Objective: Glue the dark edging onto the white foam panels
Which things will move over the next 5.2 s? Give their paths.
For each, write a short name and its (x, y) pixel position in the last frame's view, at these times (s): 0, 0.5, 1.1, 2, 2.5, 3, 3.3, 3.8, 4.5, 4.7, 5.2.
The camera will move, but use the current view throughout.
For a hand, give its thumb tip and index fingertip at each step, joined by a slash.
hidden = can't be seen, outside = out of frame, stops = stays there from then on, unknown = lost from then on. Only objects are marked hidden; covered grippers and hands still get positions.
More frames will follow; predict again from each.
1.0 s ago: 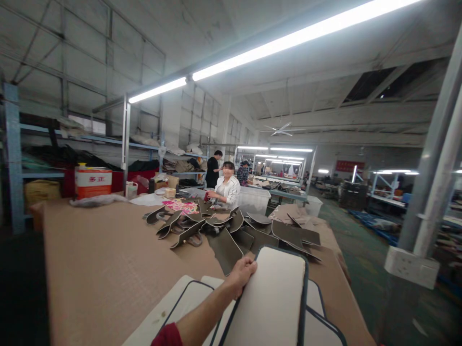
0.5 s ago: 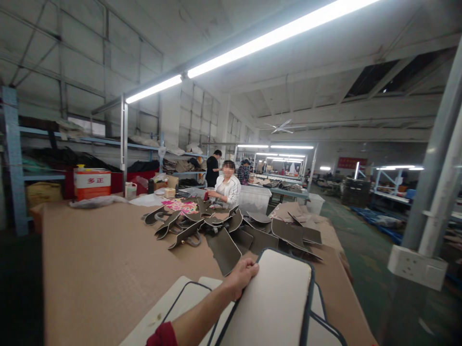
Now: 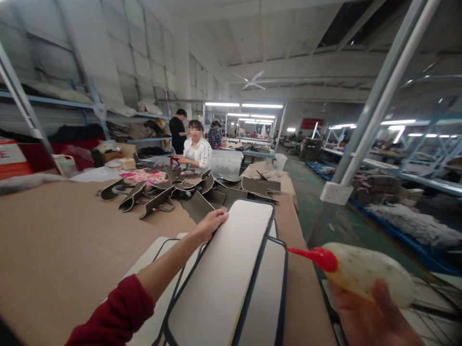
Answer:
white foam panel with dark edging: (225, 264) (232, 279) (235, 286) (237, 236) (255, 253) (261, 280) (259, 305) (209, 295) (169, 317) (168, 319) (161, 314)
glue squeeze bottle with red nozzle: hidden (347, 275) (351, 324) (304, 300) (287, 292) (295, 318) outside outside (338, 288) (340, 289) (340, 309)
left hand: (236, 214)/(227, 218) (240, 219)/(232, 222) (239, 218)/(232, 223) (208, 216)/(210, 218) (219, 262)/(223, 256) outside/(231, 333) (238, 279)/(236, 239) (215, 268)/(228, 244) (182, 279)/(204, 256) (180, 275)/(202, 255) (175, 273)/(199, 257)

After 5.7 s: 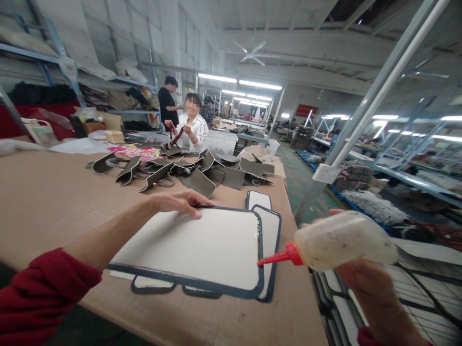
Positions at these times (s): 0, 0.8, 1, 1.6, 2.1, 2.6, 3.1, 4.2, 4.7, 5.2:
white foam panel with dark edging: (196, 246) (195, 235) (201, 236) (208, 240) (210, 240) (217, 241) (219, 238) (206, 244) (195, 258) (197, 255)
glue squeeze bottle with red nozzle: (339, 242) (349, 251) (350, 253) (339, 251) (330, 246) (322, 251) (314, 255) (367, 211) (331, 206) (333, 218)
left hand: (203, 220)/(218, 212) (203, 212)/(216, 203) (204, 212)/(217, 203) (212, 212)/(221, 201) (216, 210)/(222, 200) (221, 211)/(225, 199) (224, 208)/(227, 198) (211, 216)/(218, 202) (203, 224)/(218, 213) (204, 221)/(217, 206)
right hand: (344, 252)/(335, 215) (347, 256)/(360, 223) (338, 260)/(365, 232) (328, 256)/(353, 238) (323, 251)/(347, 231) (314, 253)/(336, 236) (308, 259)/(328, 236) (368, 213)/(374, 194) (336, 210)/(328, 185) (345, 220)/(329, 194)

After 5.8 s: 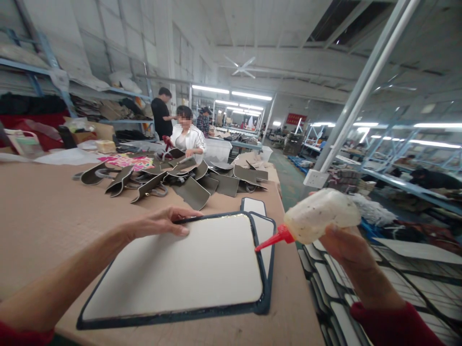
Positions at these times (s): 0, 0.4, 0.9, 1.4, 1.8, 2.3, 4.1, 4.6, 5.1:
white foam panel with dark edging: (185, 268) (186, 259) (196, 259) (212, 263) (213, 265) (212, 263) (217, 242) stops
glue squeeze bottle with red nozzle: (318, 217) (324, 229) (316, 249) (313, 238) (308, 236) (298, 251) hidden hidden (315, 248)
left hand: (191, 234)/(208, 220) (193, 229)/(208, 215) (200, 229)/(207, 214) (218, 231)/(218, 226) (218, 226)/(219, 221) (218, 225)/(218, 220) (219, 214)/(215, 213) (218, 214)/(216, 213) (219, 210)/(216, 209)
right hand: (325, 220)/(317, 194) (330, 231)/(322, 204) (313, 254)/(323, 234) (310, 240)/(321, 224) (307, 238)/(314, 227) (295, 253)/(305, 238) unknown

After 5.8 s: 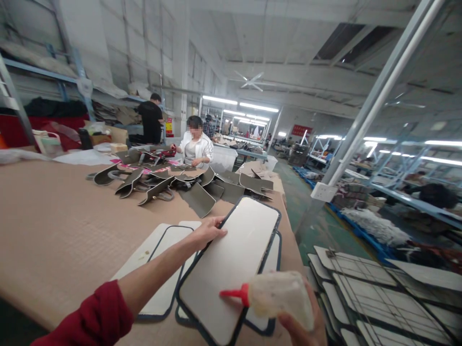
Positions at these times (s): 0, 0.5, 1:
white foam panel with dark edging: (232, 261) (232, 261) (222, 264)
glue squeeze bottle with red nozzle: (276, 297) (279, 288) (281, 280)

